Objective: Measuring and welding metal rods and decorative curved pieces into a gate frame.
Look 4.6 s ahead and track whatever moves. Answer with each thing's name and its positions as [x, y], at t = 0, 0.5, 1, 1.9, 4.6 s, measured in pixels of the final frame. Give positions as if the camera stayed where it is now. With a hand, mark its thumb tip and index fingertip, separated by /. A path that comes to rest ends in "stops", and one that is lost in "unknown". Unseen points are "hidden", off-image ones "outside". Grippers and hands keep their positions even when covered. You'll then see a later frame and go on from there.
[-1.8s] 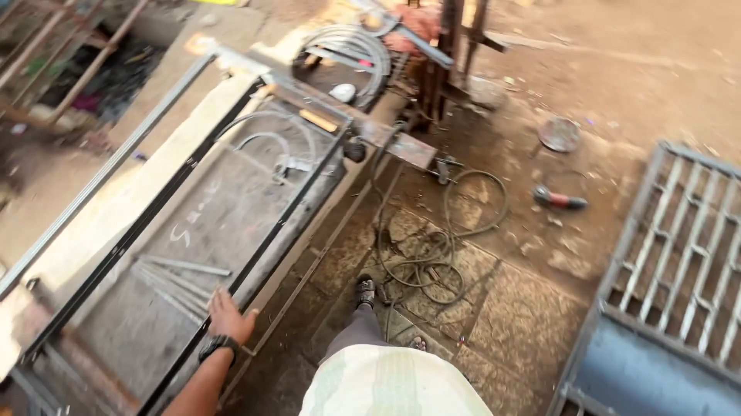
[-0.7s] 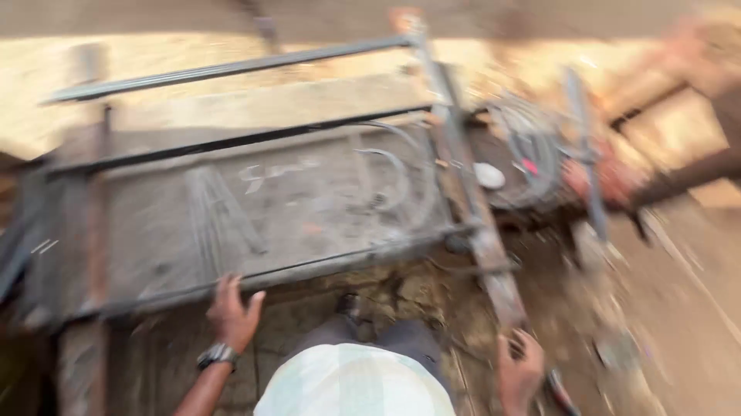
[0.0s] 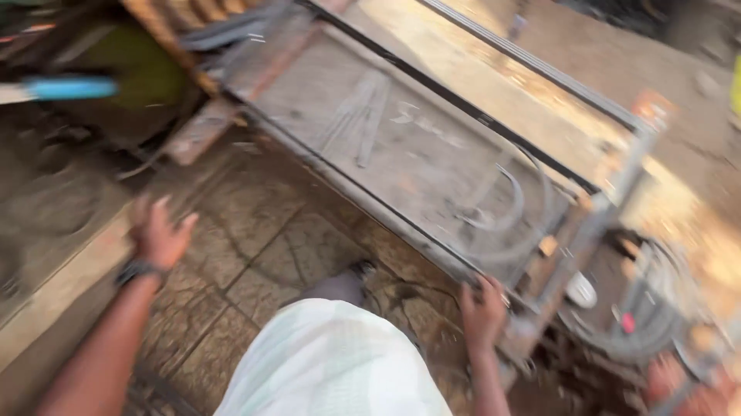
left hand: [200, 219]/[174, 195] [209, 395]/[201, 375] [212, 326]/[207, 311] [243, 261]/[242, 254] [243, 38]/[241, 36]
right hand: [471, 288]/[484, 278] [482, 390]/[493, 384] outside outside unknown

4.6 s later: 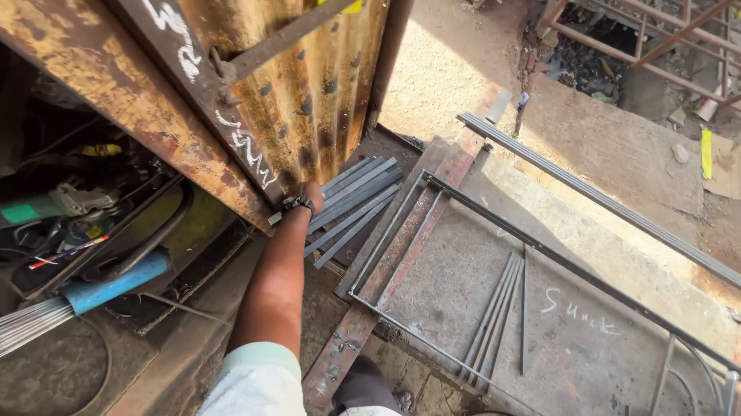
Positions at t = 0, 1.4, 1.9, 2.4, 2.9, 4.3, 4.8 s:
short flat steel bar: [310, 195] [423, 235] [425, 235] [414, 226] [479, 261] outside outside
left hand: [319, 196]/[311, 188] [406, 257]/[398, 248] [404, 257]/[397, 251] [413, 253]/[400, 246] [482, 278]/[477, 282] outside/[718, 396] outside/[718, 388]

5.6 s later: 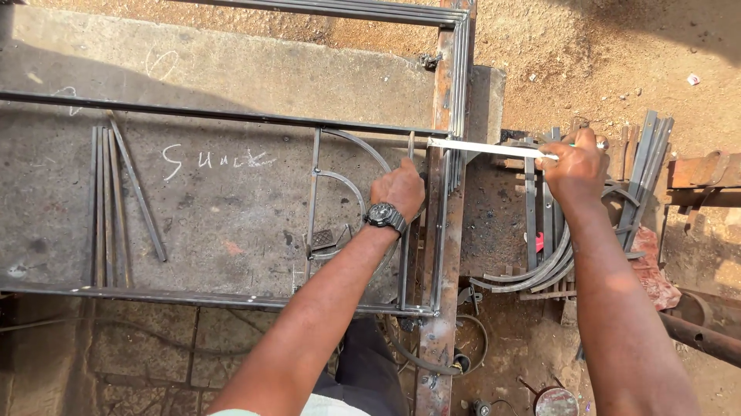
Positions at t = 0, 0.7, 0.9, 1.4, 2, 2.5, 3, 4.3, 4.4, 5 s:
small tape measure: [570, 154] [555, 151] [554, 154] [552, 300] [535, 303] [532, 301] [531, 296] [480, 216] stops
welding electrode holder with rod: [461, 363] [461, 363] [461, 363] [461, 363] [461, 363] [461, 363] [461, 363] [461, 363] [461, 363] [506, 414]
right hand: [539, 162]/[544, 154] [524, 157]/[527, 148] [525, 161]/[527, 153] [525, 299]/[527, 290] [509, 310]/[508, 300] [509, 308]/[505, 299] [504, 303]/[504, 295] [484, 316]/[488, 318] [466, 329]/[467, 338] [498, 394]/[506, 397]

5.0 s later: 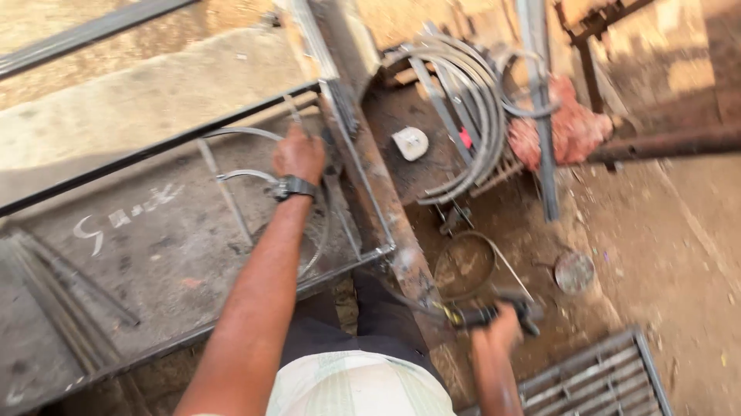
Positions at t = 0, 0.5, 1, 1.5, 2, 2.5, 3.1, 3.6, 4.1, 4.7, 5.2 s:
welding electrode holder with rod: [496, 314] [489, 311] [378, 231] [327, 166] [365, 214] [350, 223] [343, 225] [342, 223] [344, 223] [375, 233] [475, 347]
right hand: [496, 299]/[505, 298] [494, 314]/[507, 283] [377, 265]/[417, 212] [334, 209]/[377, 157] [361, 248]/[399, 203] [354, 264]/[391, 202] [351, 265]/[384, 201] [348, 264]/[382, 200] [350, 265]/[383, 201] [366, 265]/[400, 226] [445, 369]/[484, 321]

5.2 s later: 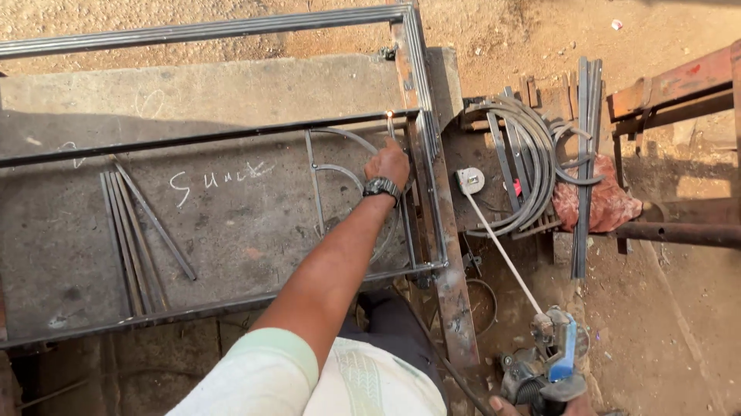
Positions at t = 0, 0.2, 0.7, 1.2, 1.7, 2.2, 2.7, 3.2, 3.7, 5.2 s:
small tape measure: [470, 180] [470, 180] [470, 180] [470, 180] [470, 180] [470, 180] [470, 180] [470, 180] [470, 180] [420, 240]
welding electrode holder with rod: [550, 361] [533, 399] outside outside outside outside outside outside outside [552, 354]
short flat steel bar: [402, 192] [403, 187] [401, 185] [404, 190] [404, 190] [402, 188] [401, 183] [401, 177] [402, 177] [430, 192]
left hand: [401, 154]/[388, 141] [401, 149]/[388, 137] [413, 208]/[385, 170] [408, 223]/[394, 202] [408, 222]/[394, 202] [410, 221]/[392, 201] [411, 212]/[392, 197] [407, 199]/[387, 191] [408, 202]/[393, 190] [419, 270]/[415, 221]
right hand: [498, 387]/[540, 348] outside/[526, 374] outside/[557, 412] outside/[546, 408] outside/[542, 406] outside/[537, 404] outside/[536, 403] outside/[538, 405] outside/[539, 399] [550, 375]/[537, 359]

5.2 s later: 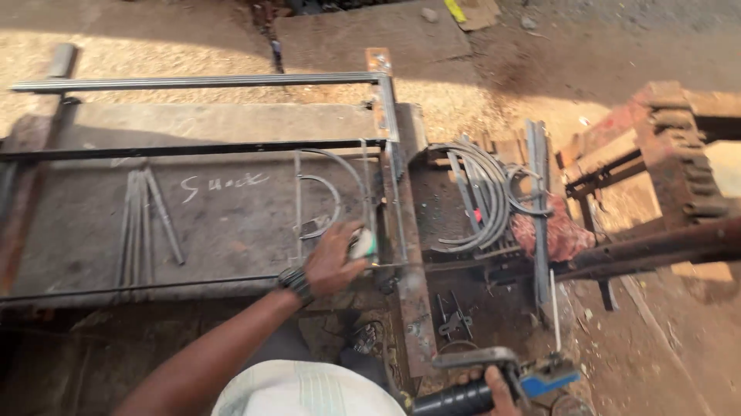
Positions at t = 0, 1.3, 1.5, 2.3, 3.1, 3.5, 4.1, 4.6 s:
small tape measure: [362, 244] hidden hidden [35, 287] [138, 237] [126, 246] [131, 254] [132, 254]
welding electrode holder with rod: [498, 387] [179, 132] [184, 143] [114, 152] stops
short flat steel bar: hidden outside outside outside [7, 235] [27, 234] [12, 236] [22, 237]
right hand: [496, 411]/[486, 396] [176, 150]/[187, 127] [179, 156]/[195, 128] [16, 301]/[29, 278] [134, 245]/[136, 228] [118, 255]/[124, 238] [123, 263]/[127, 246] [123, 264]/[129, 247]

